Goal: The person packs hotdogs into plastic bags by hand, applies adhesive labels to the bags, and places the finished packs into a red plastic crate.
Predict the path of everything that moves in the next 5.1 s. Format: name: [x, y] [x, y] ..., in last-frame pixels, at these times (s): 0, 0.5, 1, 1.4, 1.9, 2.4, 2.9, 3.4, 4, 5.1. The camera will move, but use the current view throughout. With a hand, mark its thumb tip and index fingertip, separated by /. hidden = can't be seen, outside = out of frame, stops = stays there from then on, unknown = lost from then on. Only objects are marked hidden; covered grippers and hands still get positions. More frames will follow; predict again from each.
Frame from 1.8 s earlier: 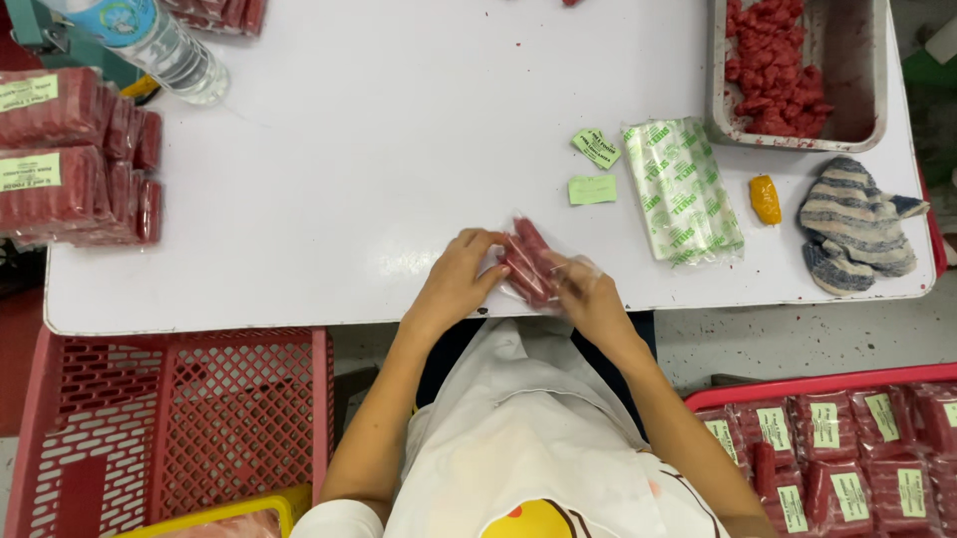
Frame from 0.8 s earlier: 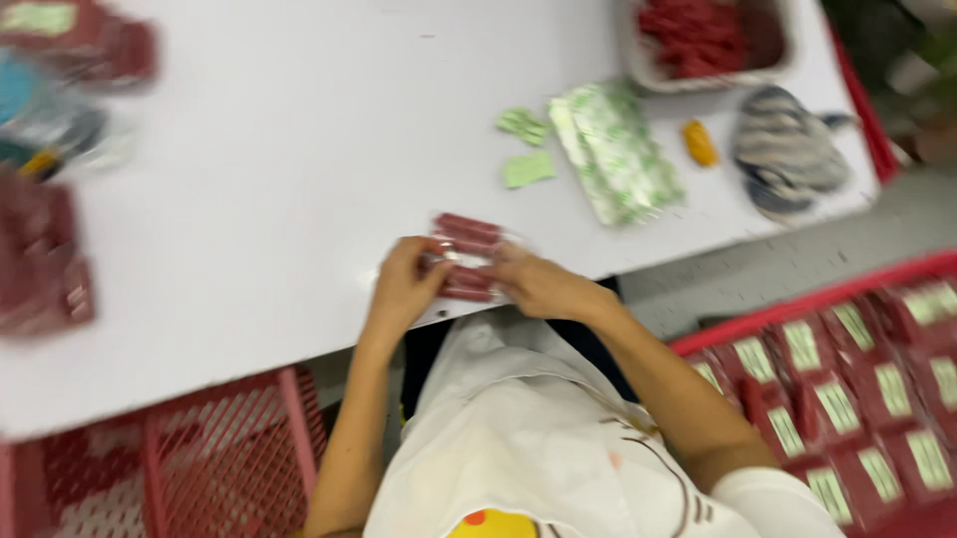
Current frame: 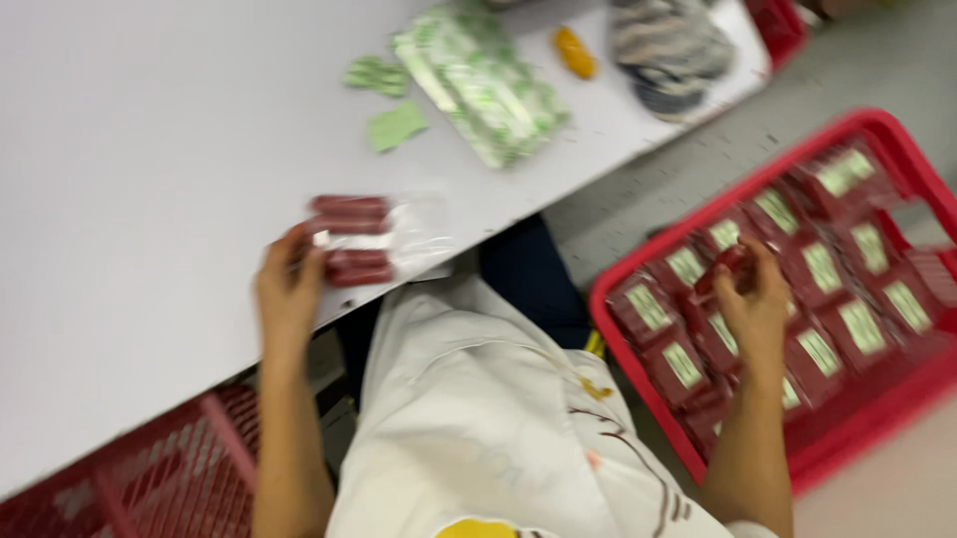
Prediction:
single red hotdog: [727, 269] [477, 272] [496, 270] [353, 331] outside outside outside outside outside [223, 500]
left hand: [318, 248]/[302, 227] [403, 288]/[408, 264] [461, 303]/[466, 278] [307, 377]/[311, 364] outside outside outside outside outside [203, 507]/[186, 516]
right hand: [715, 272]/[739, 242] [491, 263]/[483, 229] [519, 262]/[518, 236] [381, 344]/[386, 332] outside outside outside outside outside [267, 482]/[238, 470]

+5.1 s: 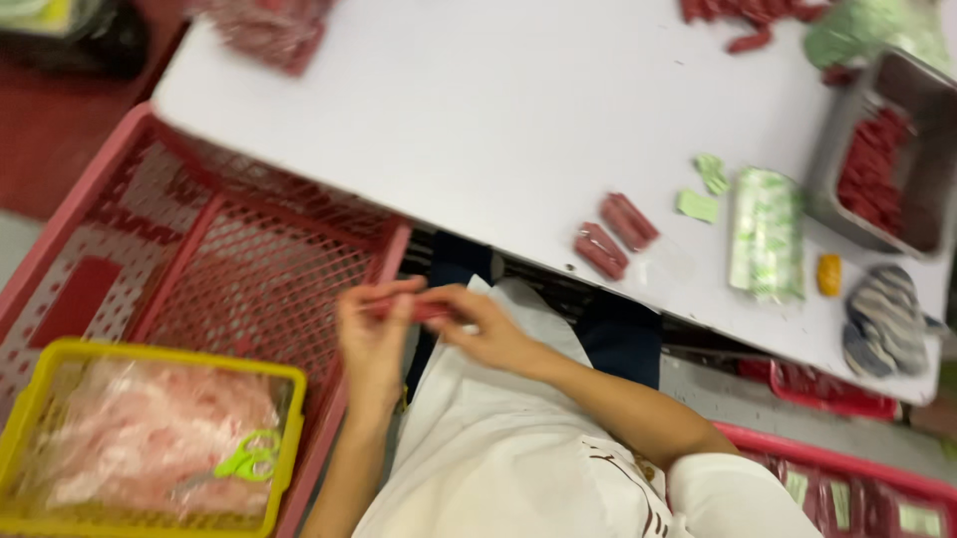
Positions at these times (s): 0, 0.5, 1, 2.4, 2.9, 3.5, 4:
clear plastic bag of hotdogs: [616, 236] [624, 238] [626, 230] [611, 193] [624, 187] stops
single red hotdog: [407, 308] [678, 301] [628, 236] hidden hidden hidden hidden
single green printed label: hidden hidden hidden hidden hidden [722, 220] [684, 290]
left hand: [405, 298]/[381, 293] [589, 215]/[590, 201] [600, 232]/[606, 203] [637, 241]/[639, 230] [647, 206]/[641, 206] [686, 239]/[695, 211] [688, 266]/[704, 245]
right hand: [437, 326]/[426, 299] [682, 314]/[689, 301] [644, 259]/[644, 249] [632, 237]/[631, 210] [651, 253]/[650, 255] [727, 235]/[722, 234] [685, 289]/[683, 291]

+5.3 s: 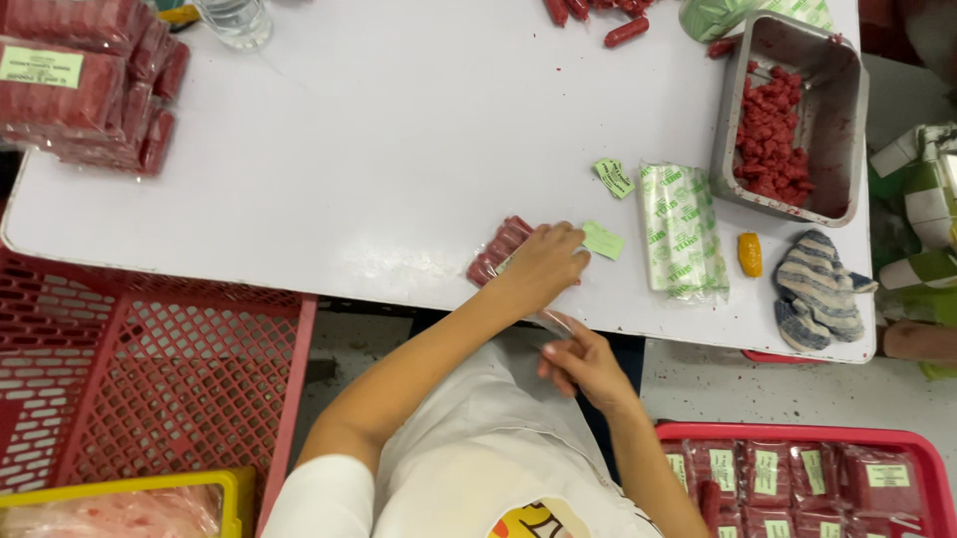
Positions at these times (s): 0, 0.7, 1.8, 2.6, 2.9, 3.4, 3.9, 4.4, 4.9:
clear plastic bag of hotdogs: [505, 254] [488, 256] [312, 261] [53, 208] [58, 209] hidden hidden hidden hidden
single green printed label: hidden hidden [310, 249] [37, 197] [51, 200] hidden hidden hidden hidden
stack of pale green labels: [601, 239] [601, 239] [601, 239] [601, 239] [601, 239] [609, 233] [709, 316] [764, 280] [907, 309]
green-and-white pack of plastic bags: [682, 230] [682, 230] [682, 230] [682, 230] [682, 230] [682, 230] [682, 230] [689, 219] [736, 271]
left hand: [572, 267]/[574, 258] [449, 259]/[447, 255] [302, 254]/[274, 194] [131, 236]/[122, 205] [297, 249]/[300, 243] [564, 246]/[581, 213] [647, 290]/[659, 277] [674, 250]/[687, 243] [803, 263]/[800, 269]
right hand: [549, 345]/[541, 317] [486, 261]/[493, 243] [556, 261]/[552, 239] [601, 181]/[607, 174] [605, 191]/[606, 183] [567, 239]/[570, 237] [651, 314]/[661, 293] [742, 293]/[741, 281] [783, 281]/[775, 276]

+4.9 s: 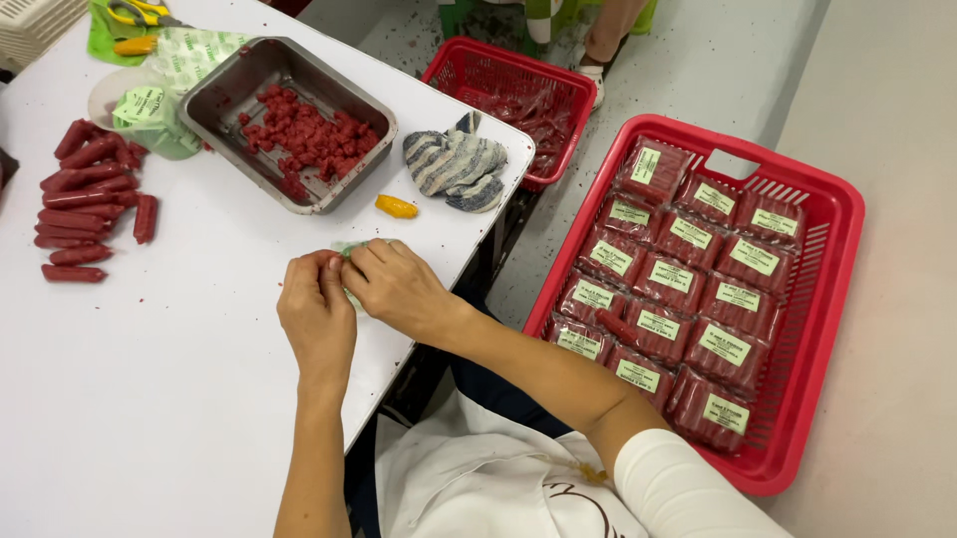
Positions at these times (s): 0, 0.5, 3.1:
green-and-white pack of plastic bags: [353, 276] [422, 314] [709, 329]
left hand: [331, 257]/[338, 259] [398, 294]/[405, 291] [194, 419]/[154, 422]
right hand: [350, 271]/[348, 270] [430, 316]/[407, 309] [522, 326]/[511, 320]

